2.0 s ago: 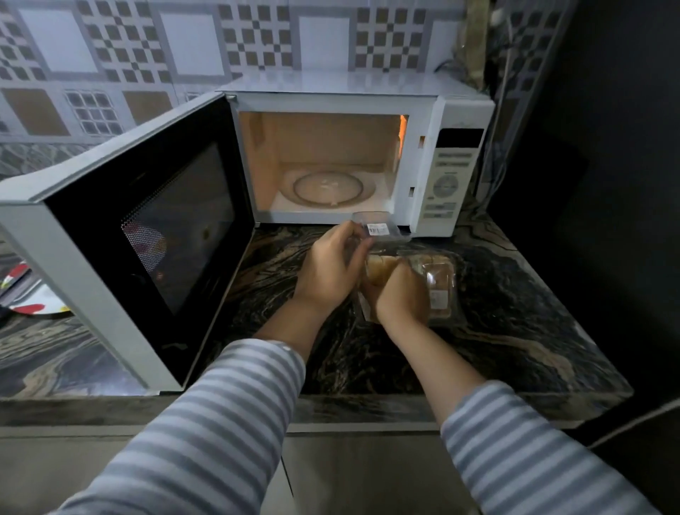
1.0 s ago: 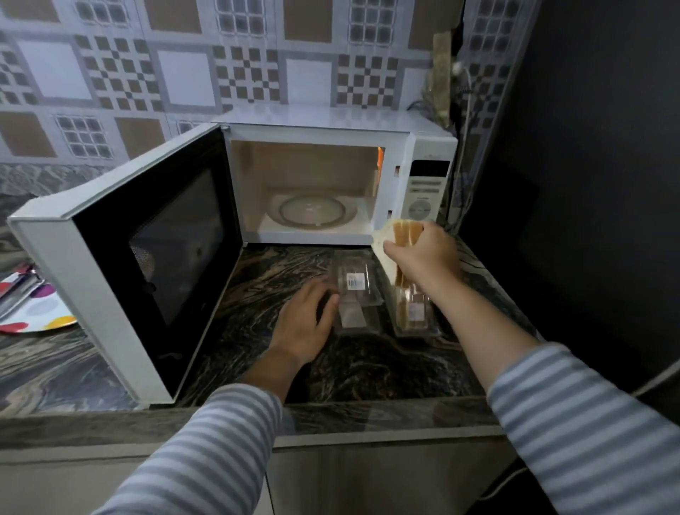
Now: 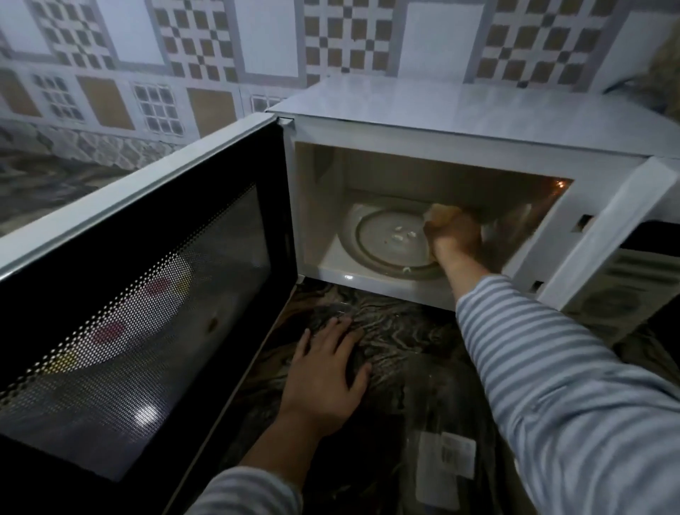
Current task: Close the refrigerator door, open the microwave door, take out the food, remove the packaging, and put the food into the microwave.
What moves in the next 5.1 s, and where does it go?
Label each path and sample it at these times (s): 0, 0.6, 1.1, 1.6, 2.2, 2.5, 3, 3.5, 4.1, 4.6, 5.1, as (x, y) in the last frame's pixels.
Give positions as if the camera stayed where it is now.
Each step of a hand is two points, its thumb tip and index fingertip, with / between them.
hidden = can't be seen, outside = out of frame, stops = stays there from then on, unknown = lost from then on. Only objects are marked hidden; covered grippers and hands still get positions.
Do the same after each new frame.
triangular sandwich: (569, 505) (569, 505) (569, 505) (569, 505) (569, 505) (569, 505) outside (622, 486) outside outside (515, 299)
clear plastic sandwich box: (558, 507) (558, 507) (558, 507) (558, 507) outside outside outside (676, 496) (619, 500) (617, 505) outside
left hand: (368, 361)/(362, 323) (362, 378)/(362, 354) outside/(384, 484) outside outside outside outside outside/(669, 469) outside outside/(603, 495) (415, 378)/(409, 361)
right hand: (430, 215)/(436, 221) (461, 289)/(474, 275) outside outside outside outside (586, 511)/(649, 489) (598, 477)/(649, 472) outside outside (514, 300)/(555, 290)

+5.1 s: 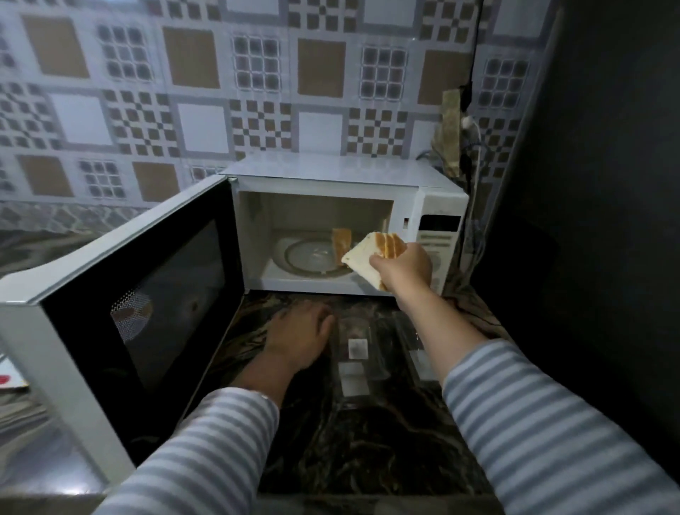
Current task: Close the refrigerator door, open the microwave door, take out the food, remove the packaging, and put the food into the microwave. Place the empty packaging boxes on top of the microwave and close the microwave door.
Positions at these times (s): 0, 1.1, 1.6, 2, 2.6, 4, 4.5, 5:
triangular sandwich: (372, 256) (315, 241) (314, 248) stops
clear plastic sandwich box: (355, 359) (355, 359) (355, 359) (353, 367) stops
clear plastic sandwich box: (416, 350) (416, 350) (416, 350) (416, 350) (416, 350) (435, 351) (430, 351) (428, 355)
left hand: (331, 314)/(329, 312) (294, 326)/(288, 307) (314, 326)/(313, 316) (345, 375)/(337, 349) (342, 397)/(330, 370) (414, 347)/(415, 326) (417, 375)/(416, 366) (420, 391)/(415, 373)
right hand: (371, 256)/(393, 252) (298, 240)/(324, 236) (347, 294)/(354, 281) (368, 380)/(376, 358) (367, 396)/(367, 379) (450, 340)/(446, 330) (454, 380)/(453, 364) (457, 386)/(455, 367)

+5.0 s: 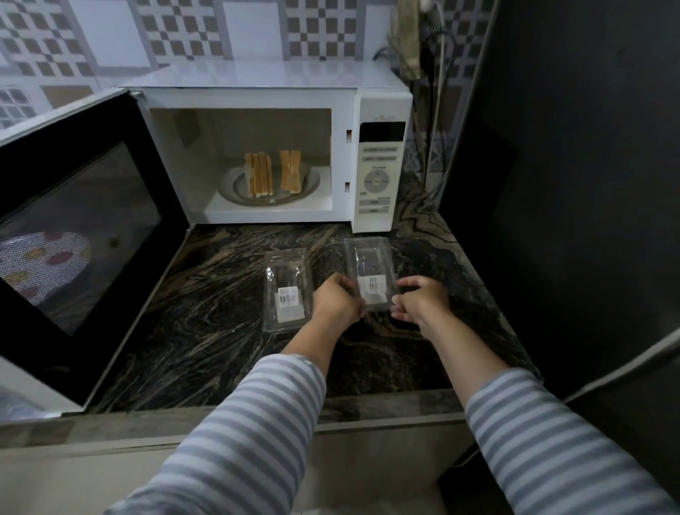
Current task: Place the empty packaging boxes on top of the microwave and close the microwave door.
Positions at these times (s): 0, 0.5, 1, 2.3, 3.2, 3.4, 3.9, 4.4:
clear plastic sandwich box: (287, 292) (287, 292) (288, 273) (231, 52) (240, 53) (234, 50) stops
clear plastic sandwich box: (371, 274) (372, 275) (368, 270) (309, 61) (304, 54) stops
white microwave door with dark window: (69, 242) (69, 242) (69, 242) (69, 242) (69, 242) (74, 240) (86, 234) (91, 248)
left hand: (361, 308)/(354, 292) (362, 300)/(358, 291) (309, 279)/(293, 248) (247, 49)/outside (254, 25)/outside (219, 19)/outside (6, 109)/(44, 106) outside/(52, 126)
right hand: (398, 301)/(397, 284) (395, 297)/(397, 287) (351, 262)/(378, 228) (281, 39)/outside (273, 20)/outside (257, 17)/outside outside/(9, 139) outside

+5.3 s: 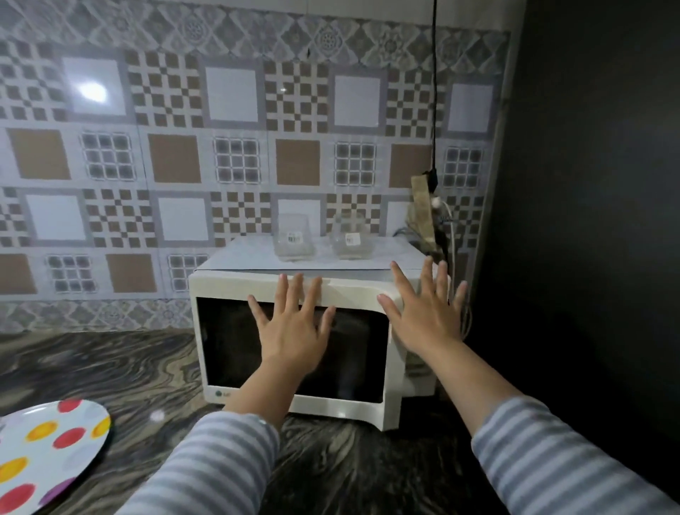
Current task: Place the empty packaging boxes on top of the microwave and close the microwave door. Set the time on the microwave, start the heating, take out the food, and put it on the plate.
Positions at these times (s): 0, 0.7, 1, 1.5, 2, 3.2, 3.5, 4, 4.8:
left hand: (330, 304)/(316, 271) (370, 288)/(354, 251) (409, 353)/(397, 317) (392, 356)/(398, 312) (390, 353)/(395, 310) (393, 352)/(395, 307) (393, 418)/(389, 369) (411, 432)/(398, 404) (410, 432)/(398, 407)
right hand: (382, 290)/(396, 259) (413, 264)/(413, 247) (414, 273)/(413, 251) (410, 269)/(417, 242) (411, 268)/(419, 241) (414, 302)/(422, 270) (423, 382)/(426, 342) (423, 404)/(421, 362) (424, 391)/(425, 344)

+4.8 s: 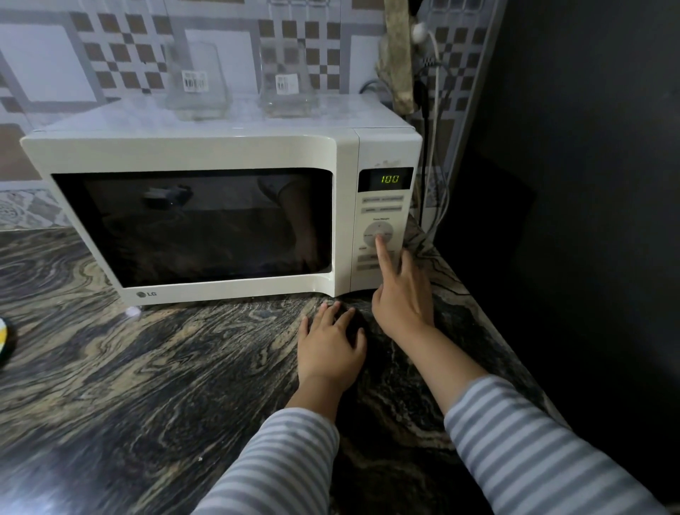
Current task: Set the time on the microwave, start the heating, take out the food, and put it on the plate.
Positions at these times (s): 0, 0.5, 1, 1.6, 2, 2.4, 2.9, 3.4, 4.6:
left hand: (362, 326)/(352, 301) (359, 327)/(352, 302) (359, 327)/(352, 301) (359, 327)/(352, 302) (361, 327)/(352, 301) (360, 327)/(352, 301) (354, 324)/(345, 298) (349, 240)/(355, 220) (340, 238)/(357, 224)
right hand: (380, 283)/(383, 231) (379, 324)/(381, 299) (379, 326)/(380, 300) (379, 326)/(380, 301) (383, 312)/(384, 272) (377, 295)/(381, 251) (387, 285)/(391, 240) (382, 191)/(374, 125) (360, 197)/(369, 132)

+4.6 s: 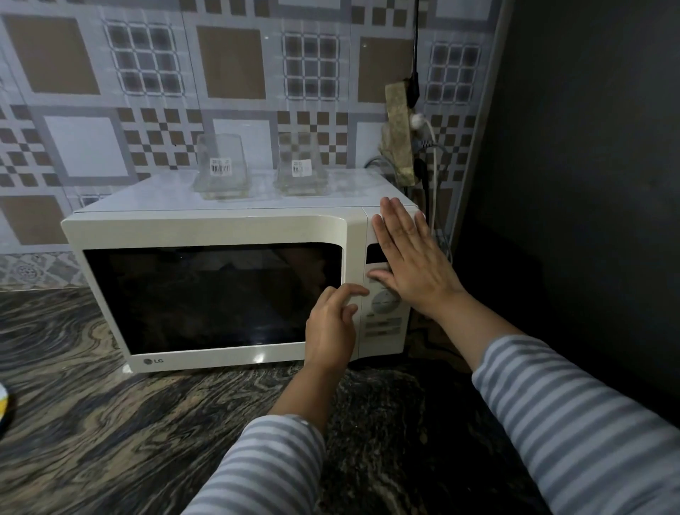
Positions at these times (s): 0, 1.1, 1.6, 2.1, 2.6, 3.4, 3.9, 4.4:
white microwave door with dark window: (218, 297) (214, 318) (143, 392) outside outside outside stops
left hand: (349, 306)/(366, 293) (253, 240)/(254, 214) (136, 321)/(161, 262) outside outside outside outside outside
right hand: (368, 268)/(376, 211) (321, 250)/(338, 208) (198, 329)/(245, 299) unknown

